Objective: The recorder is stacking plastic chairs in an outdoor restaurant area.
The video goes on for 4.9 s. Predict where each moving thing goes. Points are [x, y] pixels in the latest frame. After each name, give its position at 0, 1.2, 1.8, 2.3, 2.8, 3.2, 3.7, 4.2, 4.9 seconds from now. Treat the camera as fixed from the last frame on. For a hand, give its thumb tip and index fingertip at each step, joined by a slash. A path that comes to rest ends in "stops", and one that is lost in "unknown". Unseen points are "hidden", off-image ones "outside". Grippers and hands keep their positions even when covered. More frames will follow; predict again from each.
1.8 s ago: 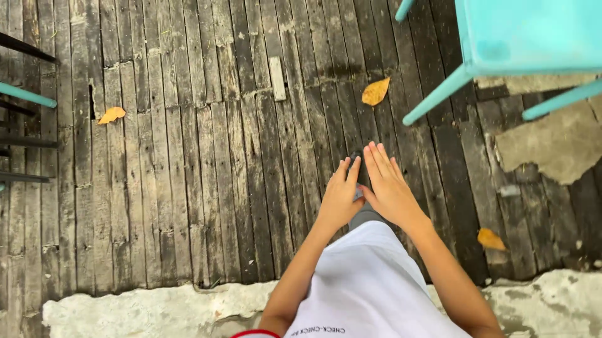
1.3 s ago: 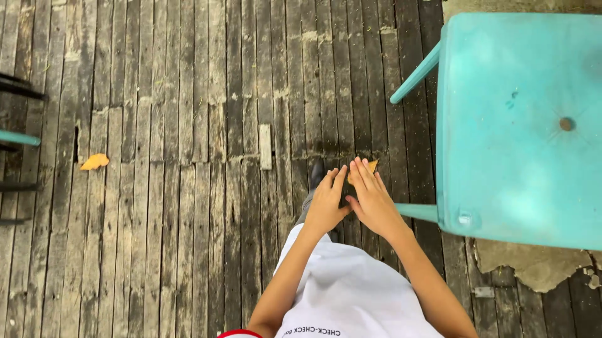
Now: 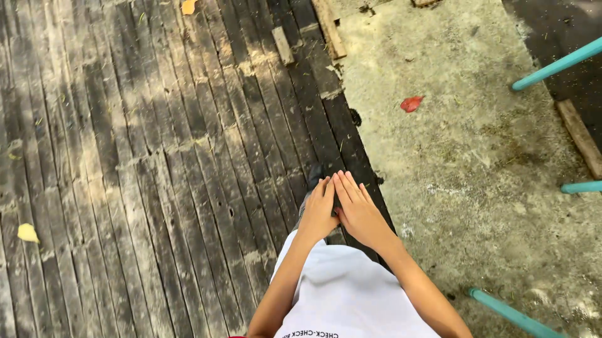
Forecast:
left hand: [336, 213]/[333, 178] outside outside outside outside outside outside outside outside
right hand: [340, 208]/[338, 178] outside outside outside outside outside outside outside outside

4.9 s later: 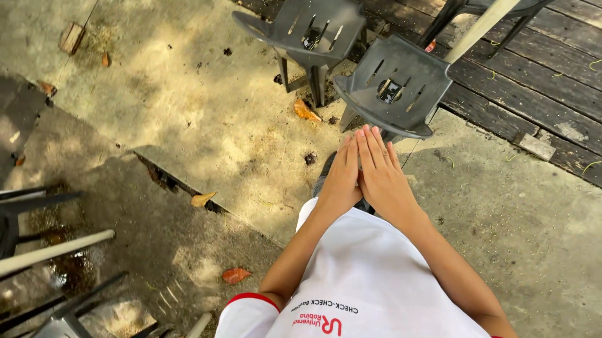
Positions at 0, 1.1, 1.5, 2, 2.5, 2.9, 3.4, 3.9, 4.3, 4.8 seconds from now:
dark gray plastic chair: [309, 34] [309, 34] [309, 34] [309, 34] [309, 34] [294, 74] [297, 65] [283, 59] [273, 66] [254, 84]
left hand: [357, 174]/[358, 133] [289, 159]/[279, 116] [262, 76]/[248, 32] [236, 21]/outside [249, 43]/[262, 19] [256, 34]/[262, 29] [261, 20]/[264, 17] outside [218, 27]/[221, 13] [183, 61]/[186, 50]
right hand: [363, 172]/[361, 134] [287, 151]/[278, 114] [258, 66]/[244, 27] [233, 3]/outside [250, 38]/[262, 14] [267, 30]/[270, 23] [274, 22]/[274, 19] outside [231, 28]/[230, 22] [195, 66]/[191, 54]

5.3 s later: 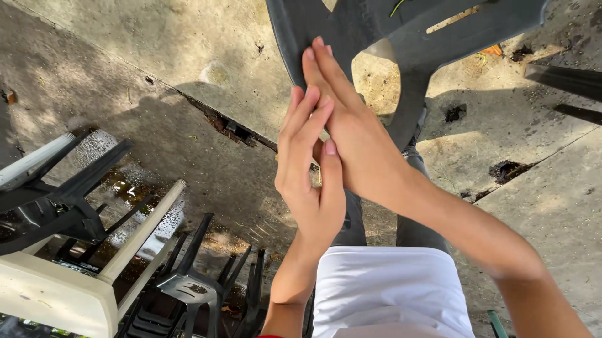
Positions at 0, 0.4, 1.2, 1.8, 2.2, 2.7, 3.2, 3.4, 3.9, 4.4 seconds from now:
dark gray plastic chair: [390, 28] outside stops
left hand: [324, 141]/[327, 109] [466, 212]/[492, 181] outside outside outside unknown
right hand: [316, 135]/[312, 50] [461, 210]/[500, 146] outside outside unknown

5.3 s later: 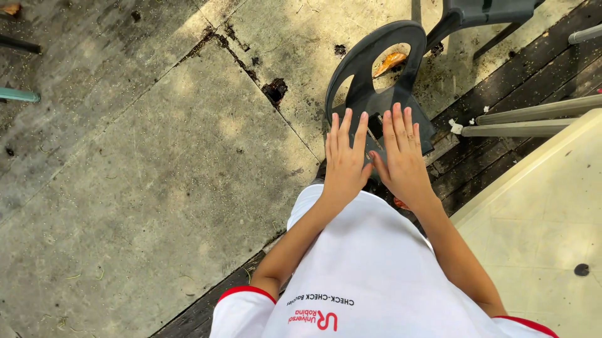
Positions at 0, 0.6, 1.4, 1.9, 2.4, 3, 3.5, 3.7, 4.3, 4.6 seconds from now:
dark gray plastic chair: [376, 101] [376, 101] [376, 101] [376, 101] [376, 101] [376, 101] [378, 92] [385, 98] [437, 76] [484, 50]
left hand: [370, 157]/[363, 114] [410, 167]/[414, 114] [412, 150]/[432, 100] [412, 147]/[420, 102] [411, 156]/[406, 107] [372, 66]/[361, 33] [367, 54]/[365, 45] [386, 55]/[385, 43] [492, 40]/[499, 19] [595, 8]/outside
right hand: [372, 153]/[387, 114] [410, 146]/[434, 112] [419, 133]/[455, 93] [418, 140]/[445, 97] [415, 148]/[430, 102] [375, 65]/[370, 31] [372, 52]/[372, 47] [395, 53]/[393, 47] [492, 56]/[492, 44] [587, 21]/[595, 11]

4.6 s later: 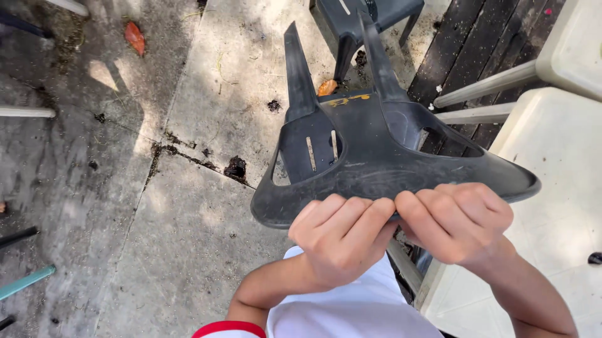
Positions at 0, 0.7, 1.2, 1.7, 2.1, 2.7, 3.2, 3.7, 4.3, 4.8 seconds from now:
dark gray plastic chair: [367, 146] outside outside outside outside outside outside stops
left hand: [392, 216]/[389, 201] outside outside outside outside outside outside outside outside outside
right hand: [403, 200]/[403, 194] outside outside outside outside outside outside outside outside outside

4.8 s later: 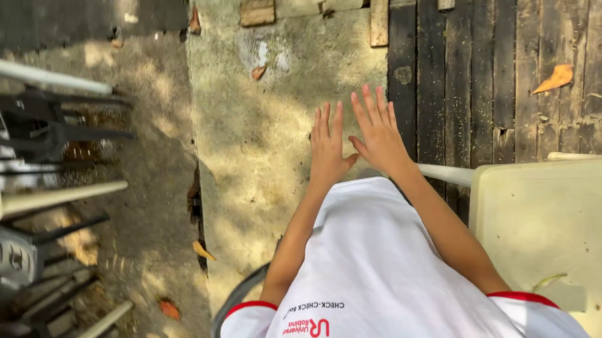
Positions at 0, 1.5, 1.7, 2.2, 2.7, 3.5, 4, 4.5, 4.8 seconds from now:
left hand: [358, 155]/[338, 104] outside outside outside outside outside outside outside outside
right hand: [350, 143]/[355, 98] outside outside outside outside outside outside outside outside

